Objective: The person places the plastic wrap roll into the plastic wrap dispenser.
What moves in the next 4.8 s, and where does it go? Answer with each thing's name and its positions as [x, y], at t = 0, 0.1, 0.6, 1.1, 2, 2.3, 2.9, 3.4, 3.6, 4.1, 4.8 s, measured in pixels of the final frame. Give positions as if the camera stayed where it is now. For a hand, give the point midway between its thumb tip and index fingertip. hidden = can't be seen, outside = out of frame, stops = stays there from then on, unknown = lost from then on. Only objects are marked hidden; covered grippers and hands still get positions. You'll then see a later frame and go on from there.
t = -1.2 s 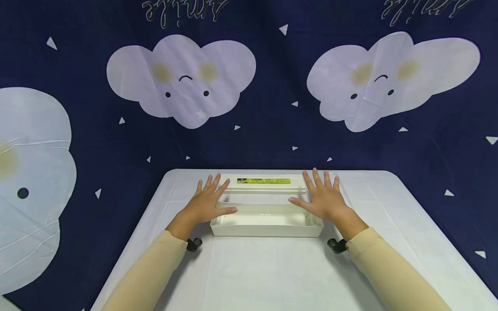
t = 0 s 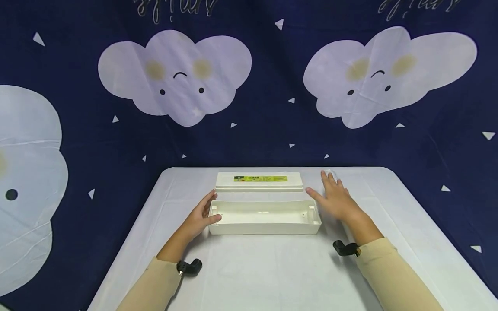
left hand: [218, 203] [218, 205] [220, 210] stops
right hand: [317, 179] [320, 178] [333, 180] [344, 186] [347, 196] [345, 199] [343, 204] [344, 204] [345, 204] [344, 203] [342, 197]

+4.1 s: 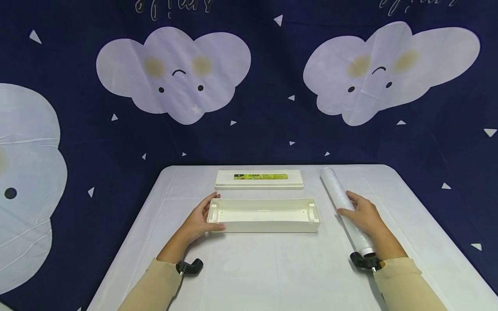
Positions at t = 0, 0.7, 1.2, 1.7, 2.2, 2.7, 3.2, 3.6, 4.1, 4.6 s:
plastic wrap roll: [345, 208] [343, 203] [336, 197] [329, 195] [322, 194] [311, 195] [295, 197] [287, 199] [279, 202] [272, 205]
right hand: [344, 201] [342, 195] [334, 189] [326, 187] [319, 187] [307, 188] [291, 194] [284, 197] [278, 201] [273, 205]

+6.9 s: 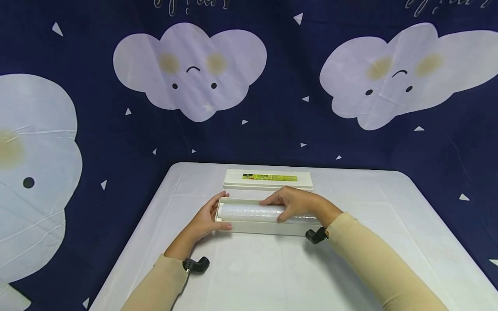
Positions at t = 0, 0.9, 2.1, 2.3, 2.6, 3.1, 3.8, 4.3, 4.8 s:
right hand: [270, 214] [269, 215] [269, 215] [269, 215] [269, 215] [270, 213] [291, 196] [309, 195] [316, 204]

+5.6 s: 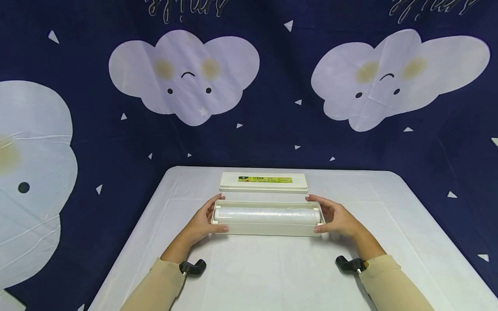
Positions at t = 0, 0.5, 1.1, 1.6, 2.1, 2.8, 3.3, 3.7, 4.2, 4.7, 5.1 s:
left hand: [225, 212] [225, 212] [219, 206] [209, 184] [216, 176] [231, 180] [230, 181] stops

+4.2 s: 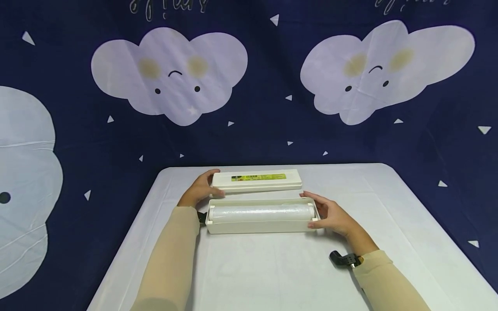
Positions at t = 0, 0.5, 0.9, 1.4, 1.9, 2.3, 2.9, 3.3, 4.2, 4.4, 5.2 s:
white dispenser lid with yellow-green label: [257, 180] [257, 180] [257, 181] [256, 180] [258, 178] [257, 181] [256, 180] [258, 181] [261, 184] [261, 186] [261, 192]
left hand: [222, 183] [222, 183] [222, 184] [220, 182] [221, 180] [218, 182] [215, 181] [216, 182] [218, 184] [217, 185] [217, 193]
right hand: [307, 210] [307, 210] [307, 210] [307, 210] [307, 210] [306, 210] [307, 210] [309, 206] [311, 186] [310, 186] [310, 191]

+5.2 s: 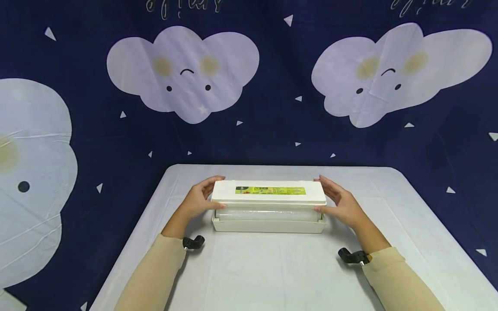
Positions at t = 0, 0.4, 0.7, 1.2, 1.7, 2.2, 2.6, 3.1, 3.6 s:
white dispenser lid with yellow-green label: [268, 192] [269, 196] [269, 201] [268, 204] [268, 206] stops
left hand: [225, 192] [224, 197] [224, 202] [224, 207] stops
right hand: [318, 193] [319, 197] [318, 200] [317, 203] [318, 207] [319, 208] stops

